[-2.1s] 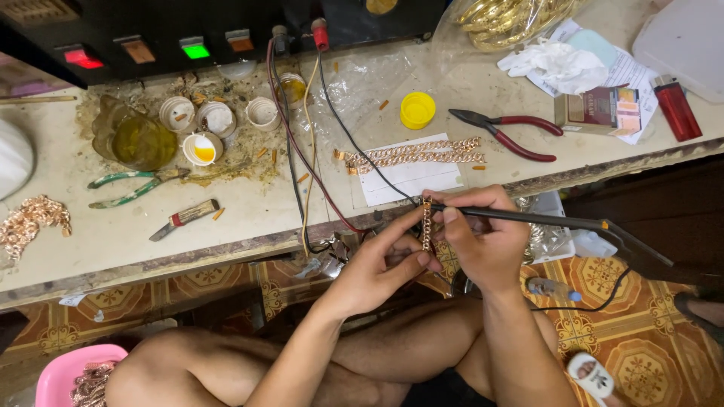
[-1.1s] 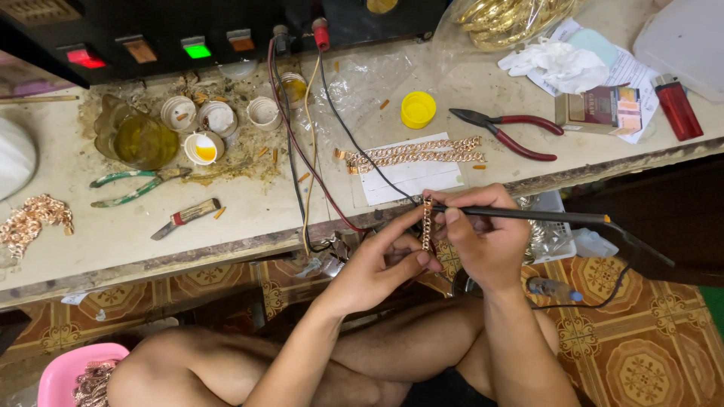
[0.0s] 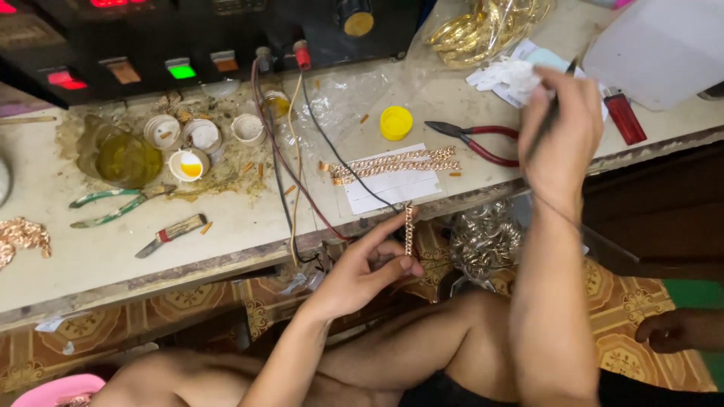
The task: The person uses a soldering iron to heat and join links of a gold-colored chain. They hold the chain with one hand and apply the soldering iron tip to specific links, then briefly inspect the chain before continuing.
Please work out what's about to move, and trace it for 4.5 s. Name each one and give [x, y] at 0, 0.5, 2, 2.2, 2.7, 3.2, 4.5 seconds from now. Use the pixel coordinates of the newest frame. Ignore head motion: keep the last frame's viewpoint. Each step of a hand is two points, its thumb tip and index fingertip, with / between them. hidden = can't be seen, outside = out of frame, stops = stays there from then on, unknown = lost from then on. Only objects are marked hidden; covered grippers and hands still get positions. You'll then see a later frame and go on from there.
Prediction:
black pen-shaped soldering iron: [547, 118] [527, 163] [428, 261] [425, 283] [423, 306] [508, 236] [436, 234]
gold-colored link chain: [408, 231] [408, 234] [403, 250] [400, 226] [403, 238] [389, 247] [389, 244]
crumpled white tissue: [509, 78] [486, 116] [392, 219] [393, 241] [391, 263] [497, 84] [497, 84]
left hand: [408, 261]/[412, 211] [409, 264]/[412, 214] [410, 270]/[414, 240] [406, 268]/[410, 245] [400, 279]/[407, 249] [375, 298]/[380, 274] [381, 275]/[375, 242]
right hand: [543, 93]/[536, 68] [501, 125]/[508, 110] [401, 233]/[399, 220] [413, 255]/[398, 245] [409, 285]/[396, 281] [479, 201]/[460, 180] [421, 221]/[389, 214]

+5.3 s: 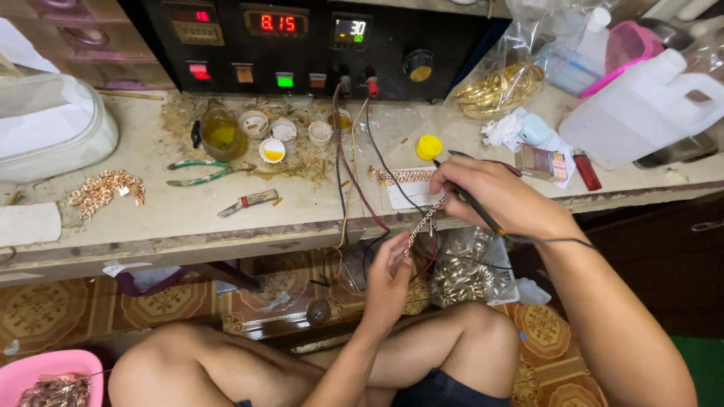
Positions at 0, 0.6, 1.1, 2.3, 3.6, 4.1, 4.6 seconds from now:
black pen-shaped soldering iron: [473, 203] [506, 294] [558, 300] [508, 185] hidden hidden hidden
gold-colored link chain: [425, 223] [420, 270] [444, 288] [437, 175] [420, 175] stops
gold-colored link chain: hidden hidden hidden hidden [113, 191] [94, 185] outside
left hand: [407, 261]/[405, 230] [373, 270]/[364, 245] [408, 299]/[427, 297] [404, 158]/[404, 159] [107, 198]/[112, 182] [60, 173]/[78, 174] outside
right hand: [444, 202]/[443, 191] [462, 270]/[432, 270] [488, 282]/[468, 266] [479, 177]/[475, 164] unknown

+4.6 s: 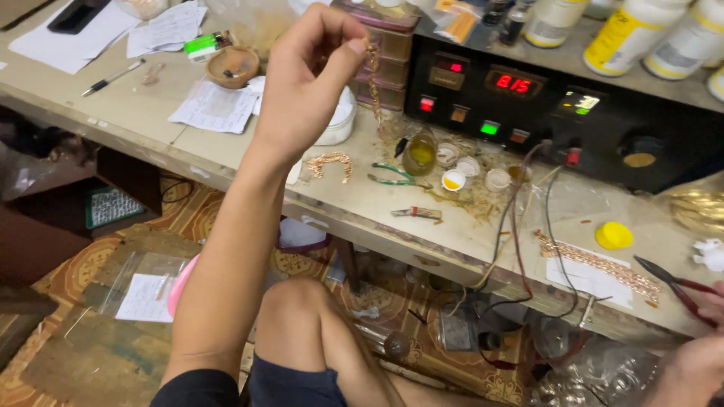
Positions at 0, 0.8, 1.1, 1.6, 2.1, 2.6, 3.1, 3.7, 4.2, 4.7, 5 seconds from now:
black pen-shaped soldering iron: hidden [642, 369] [676, 386] [705, 394] [712, 396] [693, 395] [660, 372] outside [668, 369] [647, 341] [641, 351]
gold-colored link chain: [374, 88] [571, 284] [568, 292] [578, 292] [594, 299] [569, 291] [615, 317] [551, 298] [567, 294] [558, 287] [550, 300]
left hand: [359, 44]/[361, 47] [551, 243]/[539, 251] [513, 269]/[518, 250] [532, 266]/[543, 251] [544, 269]/[547, 267] [517, 260]/[520, 248] unknown
right hand: outside/[713, 286] [584, 323]/[600, 316] [633, 329]/[624, 324] [639, 335]/[645, 324] [653, 333]/[650, 324] [628, 342]/[635, 331] [630, 329]/[628, 319] [636, 339]/[629, 331] [619, 320]/[629, 312] [605, 299]/[617, 289] [600, 308]/[609, 292]

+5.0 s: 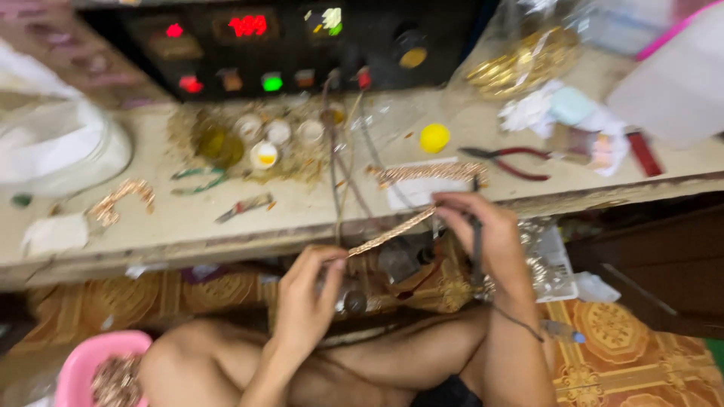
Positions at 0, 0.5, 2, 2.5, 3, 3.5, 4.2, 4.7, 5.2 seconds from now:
black pen-shaped soldering iron: [476, 240] [413, 269] [389, 280] [389, 287] [386, 295] [297, 158] [272, 126] [323, 167] [498, 292]
gold-colored link chain: [391, 233] [372, 254] [367, 265] [370, 269] [417, 222] [417, 229] [411, 239] [423, 230] [402, 256]
left hand: [339, 264]/[344, 257] [348, 281]/[356, 275] [343, 289]/[346, 258] [349, 287]/[349, 261] [350, 287]/[348, 259] [370, 290]/[380, 282] [369, 299]/[381, 287] [375, 300]/[384, 287] [370, 311]/[376, 306]
right hand: [436, 217]/[437, 199] [375, 263]/[372, 240] [365, 271]/[346, 251] [363, 277]/[346, 256] [356, 280]/[340, 257] [267, 156]/[274, 139] [244, 143]/[254, 150] [298, 167]/[293, 164] [449, 269]/[452, 259]

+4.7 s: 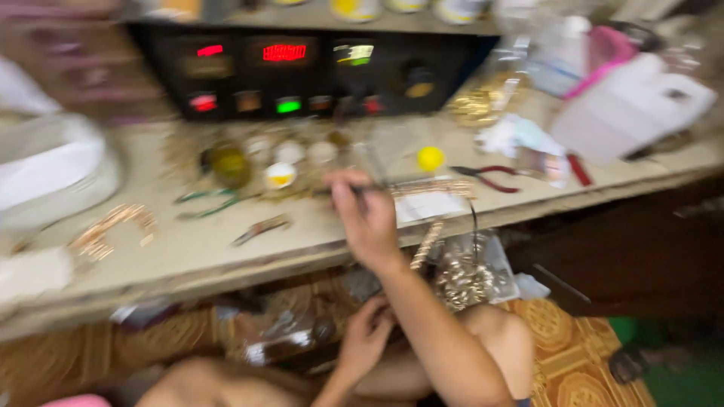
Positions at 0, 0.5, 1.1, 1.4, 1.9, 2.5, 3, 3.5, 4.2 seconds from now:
black pen-shaped soldering iron: [362, 189] [518, 287] [505, 318] [508, 325] stops
gold-colored link chain: [427, 245] [420, 268] [439, 267] [445, 266] stops
left hand: [390, 316]/[395, 303] [401, 323]/[403, 318] [424, 324]/[425, 318] [434, 328]/[433, 316] [433, 330]/[431, 318] [435, 330]/[432, 318] [436, 329]/[435, 317] stops
right hand: [341, 190]/[329, 187] [477, 273]/[473, 265] [455, 320]/[456, 316] [452, 322]/[455, 318] [450, 324]/[456, 319] [452, 325]/[457, 320] stops

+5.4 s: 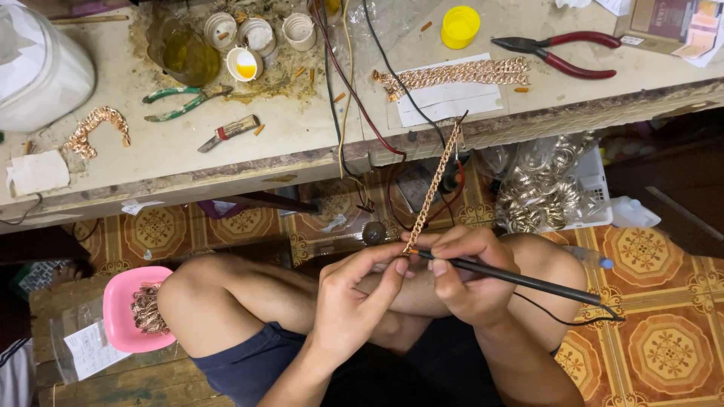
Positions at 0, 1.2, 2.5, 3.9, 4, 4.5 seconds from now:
black pen-shaped soldering iron: [509, 276] [520, 266] stops
left hand: [404, 265]/[409, 248] [399, 259]/[409, 250] [396, 254]/[415, 245] stops
right hand: [435, 261]/[445, 256] [447, 252]/[452, 247] stops

